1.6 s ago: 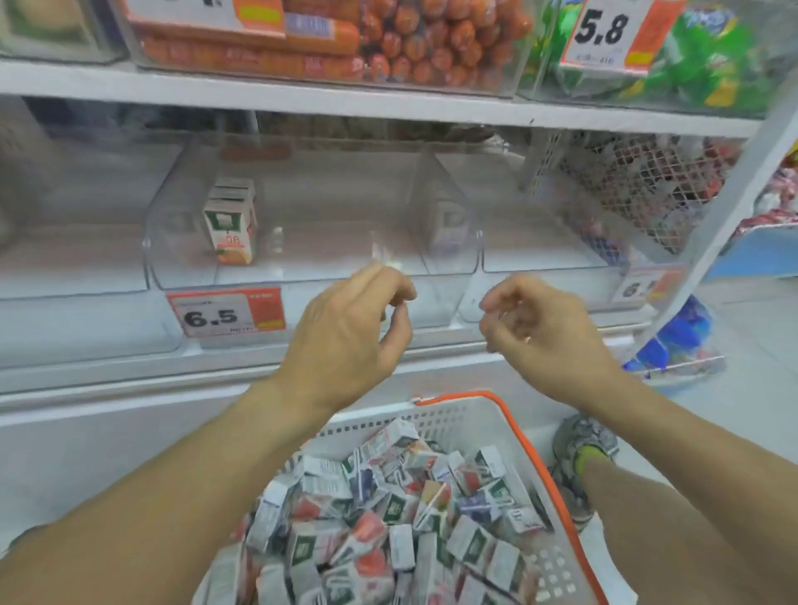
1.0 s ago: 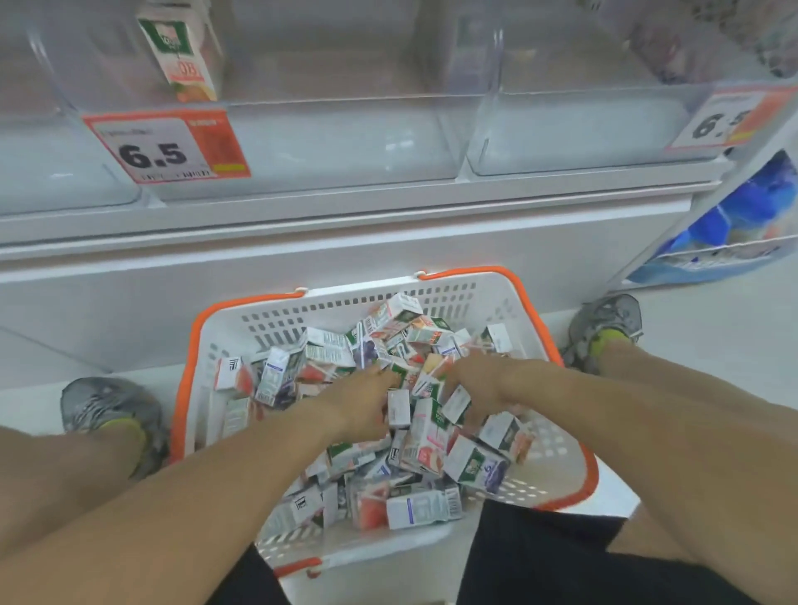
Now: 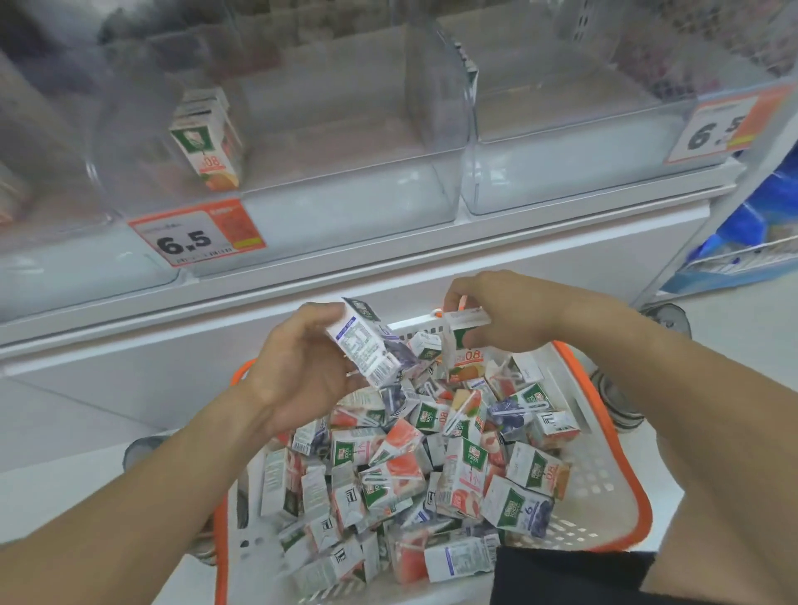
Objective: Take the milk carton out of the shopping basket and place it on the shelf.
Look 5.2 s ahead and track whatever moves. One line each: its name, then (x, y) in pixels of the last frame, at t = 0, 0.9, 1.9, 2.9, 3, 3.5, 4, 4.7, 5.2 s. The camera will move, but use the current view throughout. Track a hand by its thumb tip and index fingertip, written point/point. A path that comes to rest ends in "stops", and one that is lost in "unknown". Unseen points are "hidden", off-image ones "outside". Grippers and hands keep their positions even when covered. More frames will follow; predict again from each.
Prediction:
orange juice carton: (465, 346) (100, 61) (200, 165) stops
purple grape juice carton: (370, 343) (117, 236) (189, 238) (522, 87) (492, 94) (471, 106) stops
pink peach juice carton: (421, 347) (421, 347) (421, 347) (421, 347) (421, 347) (421, 347) (421, 347) (432, 347) (485, 346)
purple grape juice carton: (390, 387) (390, 387) (390, 387) (390, 387) (390, 387) (390, 387) (390, 387) (390, 387) (418, 378)
left hand: (359, 311)/(380, 325) (54, 169)/(171, 208) (122, 150)/(215, 183) (367, 190)/(353, 189) (368, 190)/(354, 190) (365, 191)/(352, 192) (393, 322)/(399, 308) (370, 402)/(366, 383) (423, 390)/(379, 362)
right hand: (459, 341)/(447, 313) (159, 69)/(144, 7) (158, 182)/(185, 169) (523, 98)/(536, 61) (492, 106)/(494, 66) (511, 44)/(524, 26) (444, 356)/(442, 332) (440, 354)/(439, 326) (480, 356)/(476, 325)

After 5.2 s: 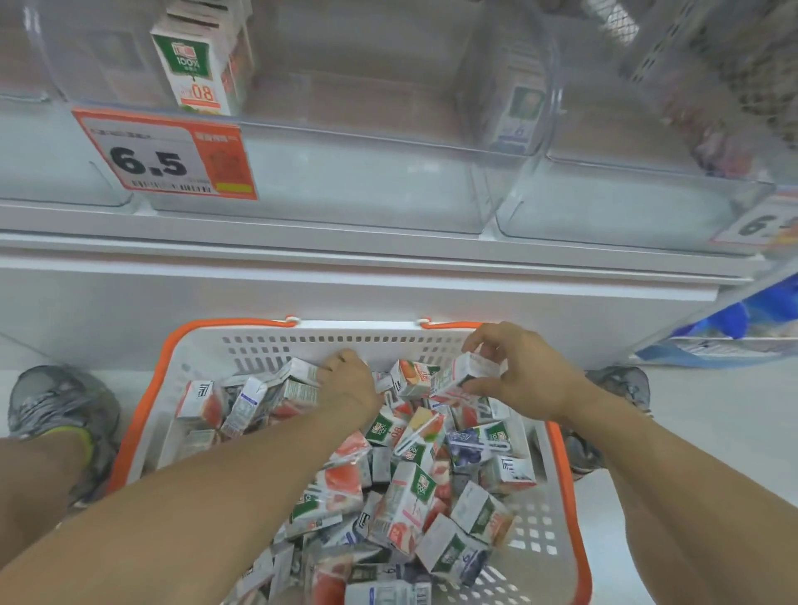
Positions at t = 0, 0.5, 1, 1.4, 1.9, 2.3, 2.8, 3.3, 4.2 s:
pink peach juice carton: (466, 375) (452, 361) (203, 198) outside outside outside stops
purple grape juice carton: (380, 384) (326, 370) outside outside outside outside (199, 242) (698, 73) (541, 132)
left hand: (383, 400)/(342, 357) (333, 378)/(342, 367) outside/(24, 267) outside outside outside (197, 271)/(196, 171) (495, 161)/(486, 61) (462, 183)/(456, 158)
right hand: (461, 386)/(465, 352) (454, 369)/(455, 328) (222, 190)/(270, 135) outside outside outside (210, 249)/(221, 169) (745, 77)/outside (541, 116)/(547, 86)

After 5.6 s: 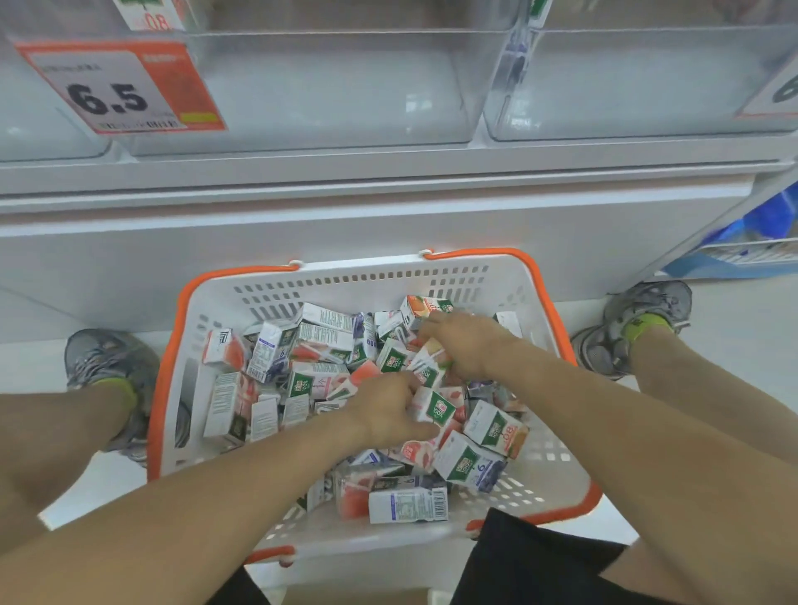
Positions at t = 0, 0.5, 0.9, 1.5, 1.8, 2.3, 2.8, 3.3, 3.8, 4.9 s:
orange juice carton: (428, 362) (415, 301) (330, 242) (147, 102) outside (103, 3) outside stops
pink peach juice carton: (426, 424) (367, 375) (281, 309) (107, 175) outside outside outside outside outside outside
left hand: (440, 429)/(421, 399) (385, 342)/(409, 351) (315, 273)/(325, 249) (151, 157)/(150, 102) outside outside outside outside outside outside
right hand: (458, 368)/(419, 336) (428, 318)/(425, 292) (360, 241)/(318, 271) (152, 60)/(198, 45) outside (123, 13)/outside outside outside outside outside

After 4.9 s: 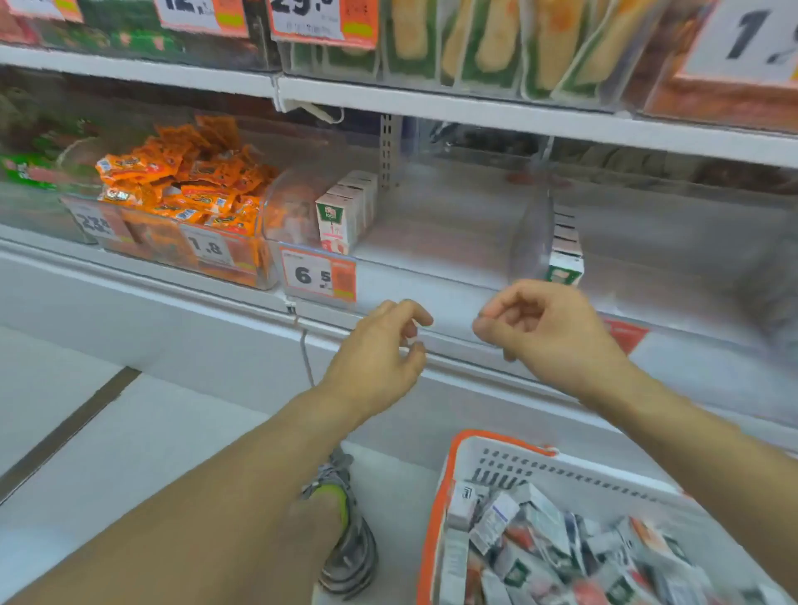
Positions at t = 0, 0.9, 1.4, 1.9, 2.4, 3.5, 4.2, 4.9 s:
pink peach juice carton: hidden outside outside (565, 554) (597, 542) (601, 533) (456, 263) (318, 199)
pink peach juice carton: hidden outside outside (632, 559) (658, 553) (611, 576) (445, 232) (310, 218)
left hand: (419, 346)/(429, 325) outside/(520, 601) outside/(504, 596) (535, 569)/(541, 554) (623, 593)/(589, 546) (586, 596)/(599, 503) (337, 276)/(298, 227) (327, 279)/(274, 224)
right hand: (472, 326)/(482, 325) outside/(527, 589) outside (629, 568)/(627, 565) (631, 589)/(637, 548) (597, 579)/(582, 546) (454, 255)/(454, 229) (303, 240)/(321, 196)

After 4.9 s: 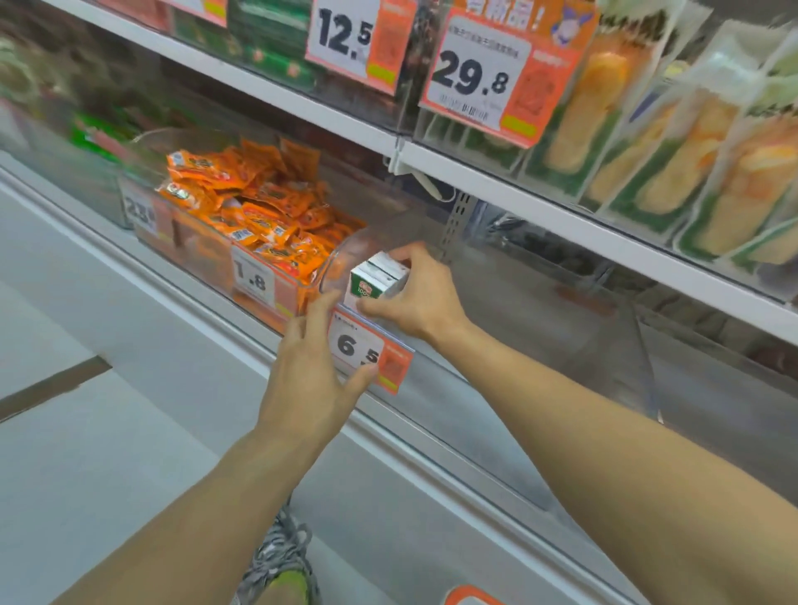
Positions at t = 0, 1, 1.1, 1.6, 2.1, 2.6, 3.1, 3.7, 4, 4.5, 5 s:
pink peach juice carton: (388, 268) (382, 295) stops
pink peach juice carton: outside outside outside outside outside outside outside outside outside (772, 561) (409, 275)
purple grape juice carton: outside outside outside outside outside outside outside outside outside (560, 488) (360, 418)
left hand: (376, 364)/(342, 288) outside outside outside outside outside outside outside outside (655, 510)/(582, 474) (375, 445)/(375, 408)
right hand: (358, 307)/(391, 265) outside outside outside outside outside outside outside outside outside (415, 283)/(443, 269)

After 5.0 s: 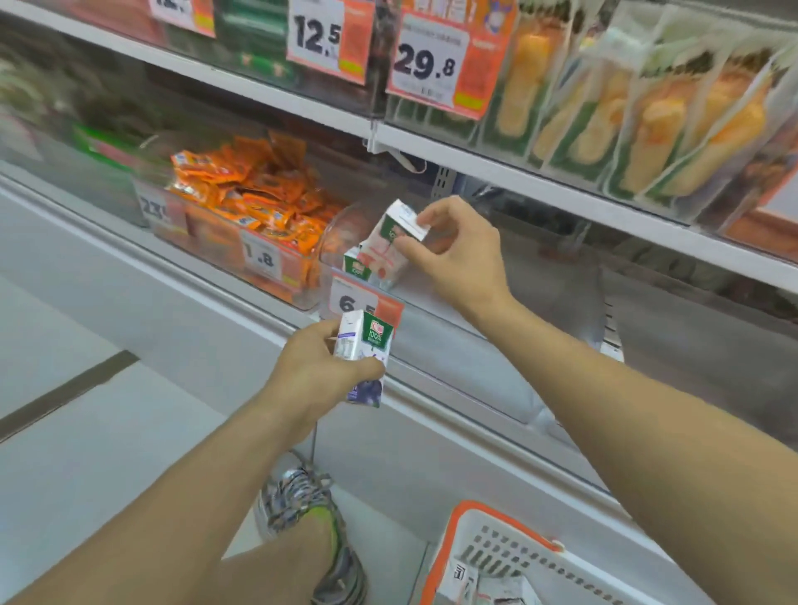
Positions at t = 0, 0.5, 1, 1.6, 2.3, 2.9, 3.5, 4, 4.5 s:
pink peach juice carton: (393, 237) (358, 253) (353, 273) (353, 273) hidden hidden hidden hidden hidden
purple grape juice carton: (364, 357) (361, 362) (406, 366) (773, 492) outside outside stops
left hand: (378, 375)/(375, 347) (370, 377)/(367, 349) (424, 380)/(422, 346) (772, 523)/outside outside outside outside outside outside
right hand: (398, 242)/(421, 229) (351, 259)/(376, 247) (438, 304)/(438, 295) outside outside outside outside outside outside

